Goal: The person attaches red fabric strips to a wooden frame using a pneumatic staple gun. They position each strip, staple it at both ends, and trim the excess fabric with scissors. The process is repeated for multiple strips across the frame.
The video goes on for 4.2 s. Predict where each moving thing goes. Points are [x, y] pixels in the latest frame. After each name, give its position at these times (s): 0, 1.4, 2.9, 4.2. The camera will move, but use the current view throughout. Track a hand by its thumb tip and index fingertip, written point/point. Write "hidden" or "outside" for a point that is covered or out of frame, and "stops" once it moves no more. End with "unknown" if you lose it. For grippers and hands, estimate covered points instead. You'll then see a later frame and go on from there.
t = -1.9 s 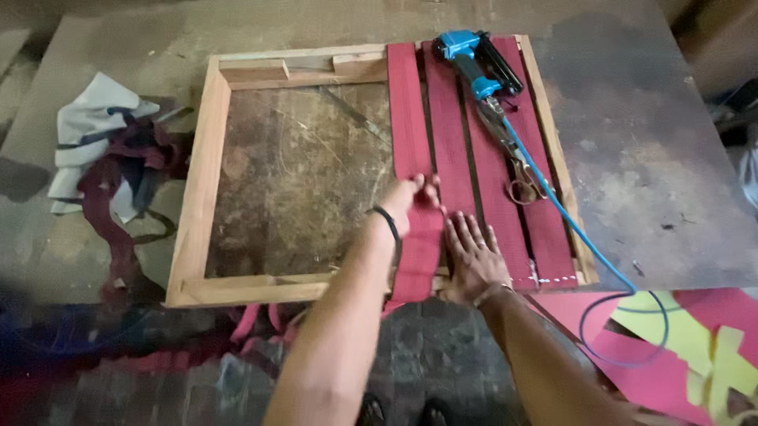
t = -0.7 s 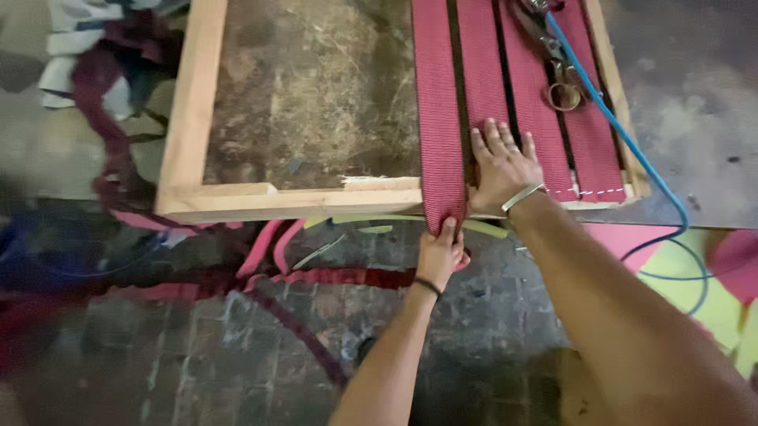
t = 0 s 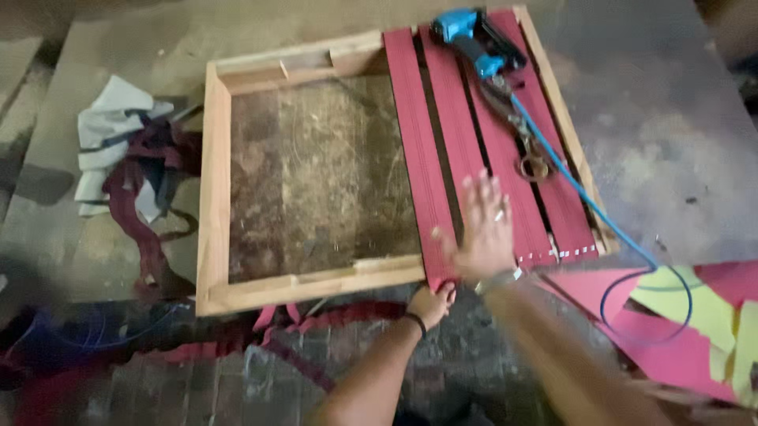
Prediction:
blue pneumatic staple gun: [471, 45] [515, 250] [454, 288] [539, 88]
red webbing strip: [417, 154] [430, 163] [449, 175] [430, 159]
left hand: [451, 283]/[452, 293] [454, 292]/[452, 306] [464, 300]/[461, 297] [450, 291]/[452, 298]
right hand: [431, 237]/[461, 186] [500, 271]/[509, 272] [449, 310]/[454, 310] [535, 177]/[542, 151]

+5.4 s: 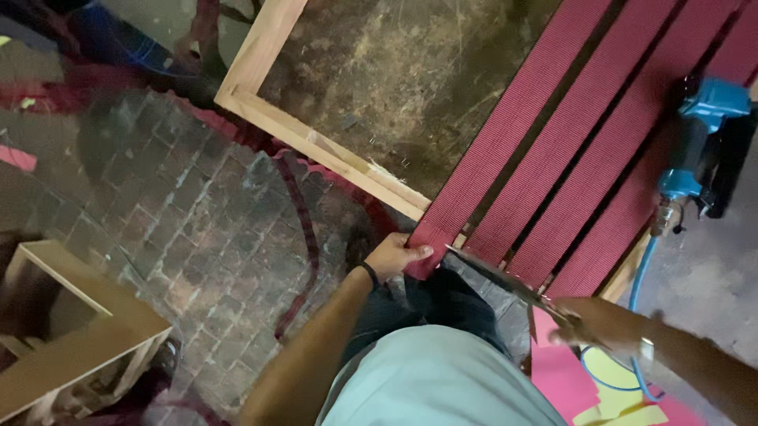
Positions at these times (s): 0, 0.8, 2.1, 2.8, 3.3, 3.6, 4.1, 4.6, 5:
blue pneumatic staple gun: [703, 142] [703, 142] [703, 142] [703, 142] [703, 142] [703, 142] [703, 142] [718, 146] outside
large metal scissors: [521, 290] [460, 247] [606, 158] [608, 125] stops
red webbing strip: [516, 112] [510, 105] [538, 87] stops
red webbing strip: hidden hidden [473, 116] [506, 10] [478, 9] [484, 9] [477, 33] [479, 45] [478, 47]
left hand: [428, 251]/[433, 250] [429, 253]/[433, 252] [504, 37]/[511, 32] outside outside outside outside outside outside
right hand: [555, 334]/[558, 328] [484, 290]/[502, 285] [586, 204]/[609, 188] [541, 70]/[536, 65] outside outside outside [666, 151]/[721, 150] [718, 121]/[753, 129]

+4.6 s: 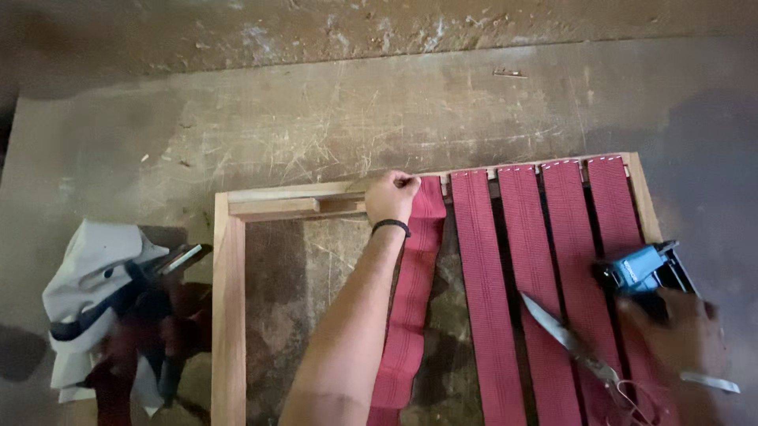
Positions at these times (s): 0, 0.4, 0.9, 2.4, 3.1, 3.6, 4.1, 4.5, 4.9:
blue pneumatic staple gun: [651, 284] [684, 248] [463, 197] [427, 193] [441, 198] [500, 209] [542, 313] [553, 366] [553, 366]
red webbing strip: [410, 296] [411, 297] [411, 300] [404, 325] [422, 312] [444, 310] [452, 335] [448, 384] [459, 404]
left hand: [416, 173]/[407, 174] [416, 173]/[406, 175] [414, 175]/[399, 175] [413, 229]/[399, 221] [427, 265]/[418, 268] [450, 345]/[437, 331] [463, 398]/[474, 400] outside outside
right hand: [617, 302]/[654, 282] [639, 273]/[664, 261] [451, 210]/[456, 216] [419, 206]/[427, 217] [431, 209]/[432, 211] [493, 239]/[514, 206] [521, 344]/[535, 299] outside outside

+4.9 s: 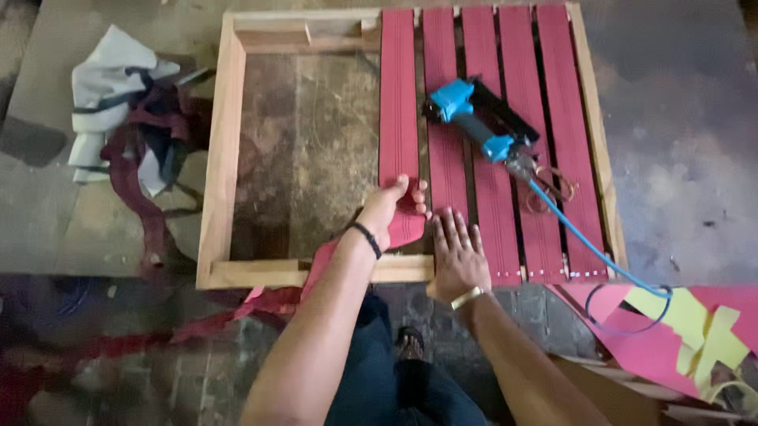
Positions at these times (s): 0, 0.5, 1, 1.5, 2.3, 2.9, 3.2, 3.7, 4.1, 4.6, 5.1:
blue pneumatic staple gun: [476, 117] [476, 117] [476, 117] [476, 117] [490, 63] [463, 301] [457, 300] [430, 299] [447, 299] [448, 300] [598, 204]
red webbing strip: [399, 136] [406, 141] [412, 157] [401, 135] [409, 145] [418, 149] [427, 152] [429, 157] [432, 158] [433, 159] [424, 148]
left hand: [406, 180]/[421, 193] [420, 272]/[427, 290] [416, 287]/[425, 305] [419, 268]/[415, 267] [419, 292]/[416, 284] [424, 284]/[424, 280] [430, 284]/[428, 279] [428, 283]/[431, 278] [431, 284]/[434, 278] [432, 283]/[434, 281] [438, 283]/[447, 287]
right hand: [436, 276]/[439, 218] [433, 245]/[436, 208] [429, 243]/[436, 198] [430, 253]/[443, 195] [488, 100]/[515, 69] [449, 319]/[455, 331] [442, 319]/[449, 322] [419, 318]/[428, 326] [432, 319]/[436, 312] [440, 323]/[442, 321] [590, 228]/[595, 205]

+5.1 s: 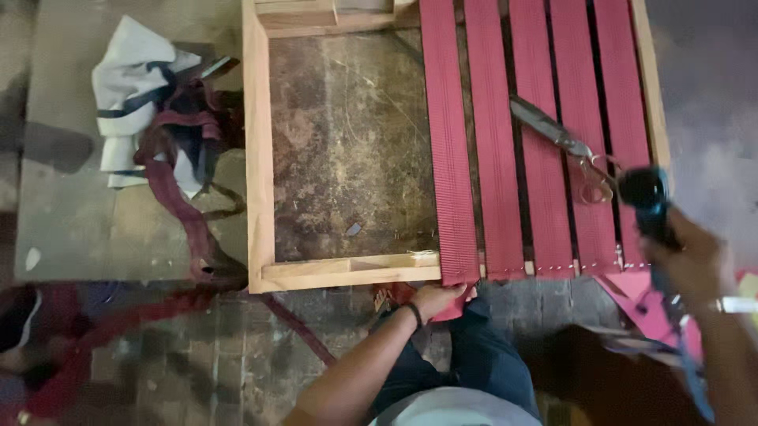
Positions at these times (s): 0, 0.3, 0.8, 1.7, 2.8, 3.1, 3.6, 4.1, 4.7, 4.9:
blue pneumatic staple gun: [651, 219] [630, 120] [613, 116] stops
large metal scissors: [573, 147] [573, 147] [537, 146] [495, 259] [463, 266] [466, 263] [520, 139] [529, 139] stops
red webbing strip: [448, 136] [430, 128] [420, 136] [419, 135] [421, 133] [433, 123] stops
red webbing strip: hidden hidden hidden hidden hidden [439, 293] [415, 241] [396, 65] [338, 128] [350, 119]
left hand: [465, 285]/[473, 288] [439, 285]/[441, 279] [434, 276]/[432, 270] [436, 278]/[434, 270] [437, 280]/[436, 272] [441, 289]/[441, 284] [415, 228]/[416, 222] outside [371, 4]/[367, 6] [371, 20]/[353, 7]
right hand: [636, 240]/[644, 214] [610, 148]/[618, 115] [555, 186]/[557, 163] [527, 260]/[538, 273] [501, 288]/[522, 273] [503, 283]/[516, 273] [523, 179]/[543, 177] [397, 184]/[409, 176] [404, 28]/[413, 17] [396, 4]/outside

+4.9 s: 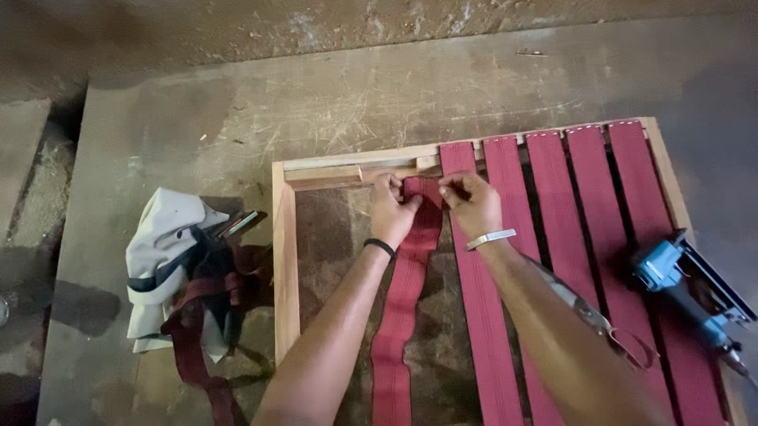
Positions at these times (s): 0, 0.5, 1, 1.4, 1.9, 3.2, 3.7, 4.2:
blue pneumatic staple gun: [682, 290] [682, 290] [682, 290] [680, 282] [593, 197] [421, 151] [415, 148] [424, 151]
red webbing strip: [402, 296] [400, 281] [404, 270] [412, 268] [409, 269] [409, 272] [413, 281] [416, 269]
left hand: [416, 196]/[398, 184] [418, 183]/[417, 176] [405, 151]/[397, 154] [414, 150]/[405, 152] [414, 151]/[403, 154] [407, 172]/[393, 176] [411, 191]/[397, 190] [431, 226]/[425, 219]
right hand: [443, 191]/[447, 182] [435, 186]/[434, 172] [624, 230]/[629, 223] [653, 302]/[664, 282] [572, 220]/[584, 227] [421, 169]/[422, 170] [416, 163]/[417, 166] [428, 164]/[435, 171]

